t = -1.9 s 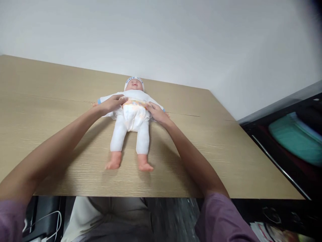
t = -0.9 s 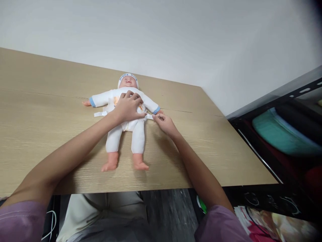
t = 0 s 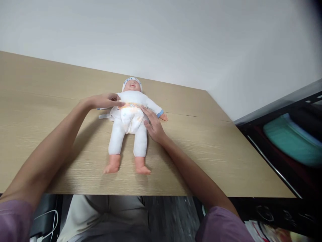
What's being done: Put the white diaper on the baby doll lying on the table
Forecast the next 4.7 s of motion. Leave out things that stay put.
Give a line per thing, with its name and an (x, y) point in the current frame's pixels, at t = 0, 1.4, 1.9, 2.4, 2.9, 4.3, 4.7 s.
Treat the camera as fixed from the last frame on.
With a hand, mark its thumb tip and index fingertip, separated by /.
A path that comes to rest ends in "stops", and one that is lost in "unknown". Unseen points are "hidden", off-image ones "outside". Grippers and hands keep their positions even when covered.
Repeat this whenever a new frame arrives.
left hand: (125, 106)/(119, 105) (128, 101)/(123, 109) (124, 102)/(120, 105) (120, 109)/(119, 117) (130, 131)/(120, 129) (129, 131)/(121, 126) (127, 127)/(123, 128)
right hand: (145, 121)/(139, 107) (117, 107)/(116, 94) (121, 102)/(119, 95) (131, 120)/(128, 120) (133, 133)/(134, 133) (136, 131)/(142, 131) (134, 133)/(137, 134)

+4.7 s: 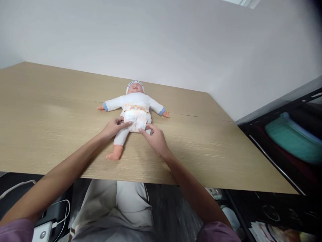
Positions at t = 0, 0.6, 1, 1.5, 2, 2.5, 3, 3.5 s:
baby doll in white outfit: (136, 108) (136, 108) (136, 109) (145, 133) outside outside outside outside
white diaper with orange print: (136, 119) (137, 120) (137, 120) (151, 147) outside outside outside outside
left hand: (134, 122)/(130, 125) (121, 117)/(120, 113) (121, 104)/(117, 99) (119, 128)/(108, 122) outside outside/(102, 228) outside outside
right hand: (139, 128)/(142, 130) (153, 124)/(157, 121) (152, 108)/(155, 101) (159, 118)/(155, 112) (140, 213)/(128, 197) (142, 228)/(140, 218) (144, 201)/(145, 206) (129, 241)/(121, 224)

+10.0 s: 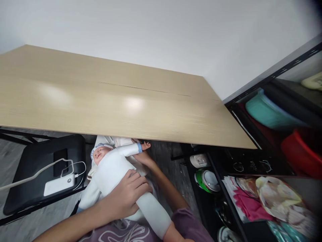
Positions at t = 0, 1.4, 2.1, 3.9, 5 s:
baby doll in white outfit: (123, 185) (138, 180) (141, 110) (138, 83) (138, 83)
white diaper with orange print: (142, 173) hidden (133, 162) (131, 162) (138, 150)
left hand: (141, 193)/(151, 192) (105, 169)/(104, 151) (124, 103)/(117, 101) (124, 149)/(121, 152) (134, 146)/(128, 153)
right hand: (132, 149)/(129, 144) (157, 148)/(151, 136) (156, 106)/(158, 105) (145, 158)/(142, 152) (143, 152)/(143, 148)

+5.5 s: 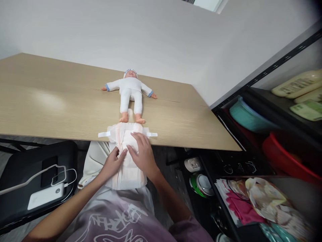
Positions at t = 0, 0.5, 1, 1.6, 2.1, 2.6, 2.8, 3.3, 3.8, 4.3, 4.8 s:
baby doll in white outfit: (131, 91) (131, 91) (131, 89) (129, 83) (128, 78) (128, 83) (129, 86) stops
white diaper with orange print: (129, 153) (128, 146) (126, 145) (131, 145) (129, 127) (128, 109) (128, 109) (128, 109) (128, 108) (131, 92) (131, 98)
left hand: (127, 149)/(123, 155) (117, 133)/(115, 136) (131, 119)/(139, 119) (142, 97)/(145, 92) (142, 84)/(144, 81) (138, 101)/(141, 97) (133, 106)/(137, 101) (111, 114)/(121, 115) (121, 117)/(122, 114) (128, 79)/(126, 84) (125, 87)/(122, 89)
right hand: (130, 145)/(129, 135) (124, 140)/(125, 128) (127, 141)/(123, 128) (122, 127)/(122, 117) unknown

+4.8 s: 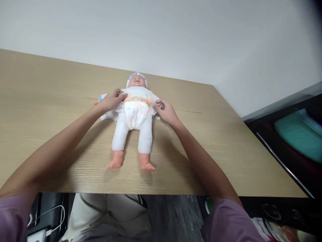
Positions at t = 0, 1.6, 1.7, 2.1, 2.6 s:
left hand: (126, 96)/(123, 99) (123, 100)/(121, 99) (118, 105)/(117, 104) (112, 115)/(102, 117) (130, 93)/(131, 98)
right hand: (152, 104)/(154, 106) (148, 116)/(144, 105) (150, 113)/(145, 104) (123, 104)/(121, 97) (127, 100)/(125, 89)

